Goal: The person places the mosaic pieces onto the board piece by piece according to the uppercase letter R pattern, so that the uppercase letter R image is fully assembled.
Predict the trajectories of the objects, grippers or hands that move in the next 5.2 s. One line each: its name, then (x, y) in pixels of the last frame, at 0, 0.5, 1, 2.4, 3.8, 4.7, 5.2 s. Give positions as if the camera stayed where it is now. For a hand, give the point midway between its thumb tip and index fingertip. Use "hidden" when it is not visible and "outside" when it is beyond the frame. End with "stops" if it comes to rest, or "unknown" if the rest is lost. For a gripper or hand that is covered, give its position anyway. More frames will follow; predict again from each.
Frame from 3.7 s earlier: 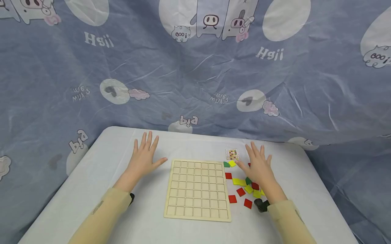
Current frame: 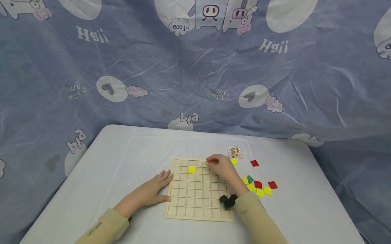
red square tile: (230, 174) (230, 174) (230, 174) (199, 170) stops
yellow square tile: (234, 161) (234, 161) (234, 161) (234, 161) (235, 162) (234, 165) (213, 167)
right hand: (211, 163) (237, 171) (234, 176) (203, 169) (237, 162) (238, 167) (218, 166)

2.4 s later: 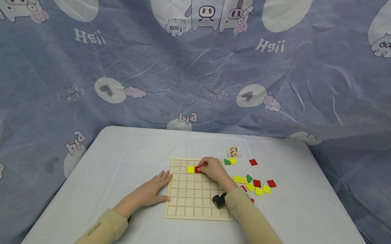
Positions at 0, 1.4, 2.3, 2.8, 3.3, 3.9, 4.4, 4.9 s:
yellow square tile: (233, 161) (233, 162) (233, 165) (212, 167) (205, 170) stops
right hand: (202, 169) (235, 162) (236, 166) (216, 166) (209, 169) (209, 170) (224, 159) (229, 162)

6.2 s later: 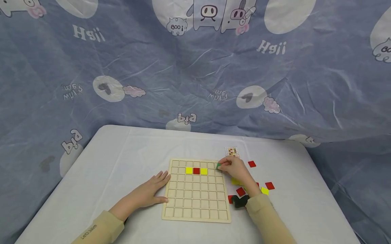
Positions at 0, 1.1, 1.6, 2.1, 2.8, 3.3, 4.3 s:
green quarter-circle tile: (219, 167) (211, 172) stops
red square tile: (252, 163) (252, 163) (252, 163) (252, 164) (253, 163) (241, 164) (213, 179)
right hand: (223, 166) (214, 172) (233, 161) (257, 161) (257, 166) (245, 166) (216, 179)

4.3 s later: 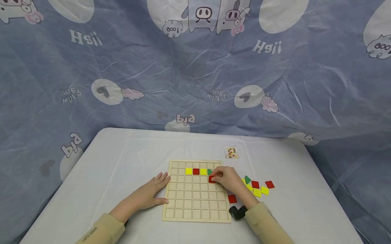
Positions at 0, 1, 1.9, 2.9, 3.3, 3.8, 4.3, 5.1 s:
green quarter-circle tile: (247, 180) hidden (248, 179) (222, 179) (212, 185) stops
right hand: (215, 179) (238, 170) (252, 180) (226, 180) (216, 185) (215, 186) (215, 186) (234, 175)

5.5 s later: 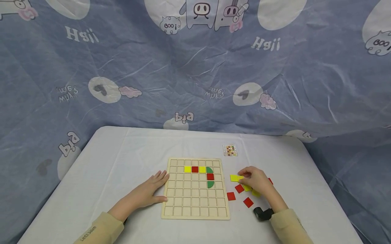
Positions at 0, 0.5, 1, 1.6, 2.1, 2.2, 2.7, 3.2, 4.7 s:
yellow square tile: (241, 179) (242, 179) (231, 175) (204, 182) stops
red square tile: (255, 186) (255, 186) (255, 186) (255, 186) (255, 186) (255, 186) (255, 186) (255, 186) (243, 179)
right hand: (243, 178) (245, 181) (236, 176) (209, 181) (207, 184) (206, 184) (225, 175) (257, 180) (246, 180)

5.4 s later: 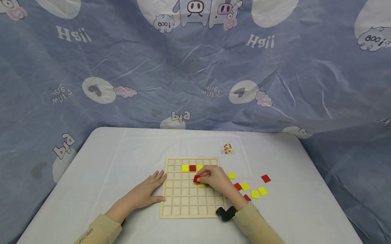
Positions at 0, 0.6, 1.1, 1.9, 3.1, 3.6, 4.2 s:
yellow square tile: (232, 176) (232, 176) (232, 176) (232, 176) (223, 172) (193, 175) (184, 182)
right hand: (201, 179) (196, 182) (198, 179) (235, 172) (228, 173) (199, 175) (189, 182)

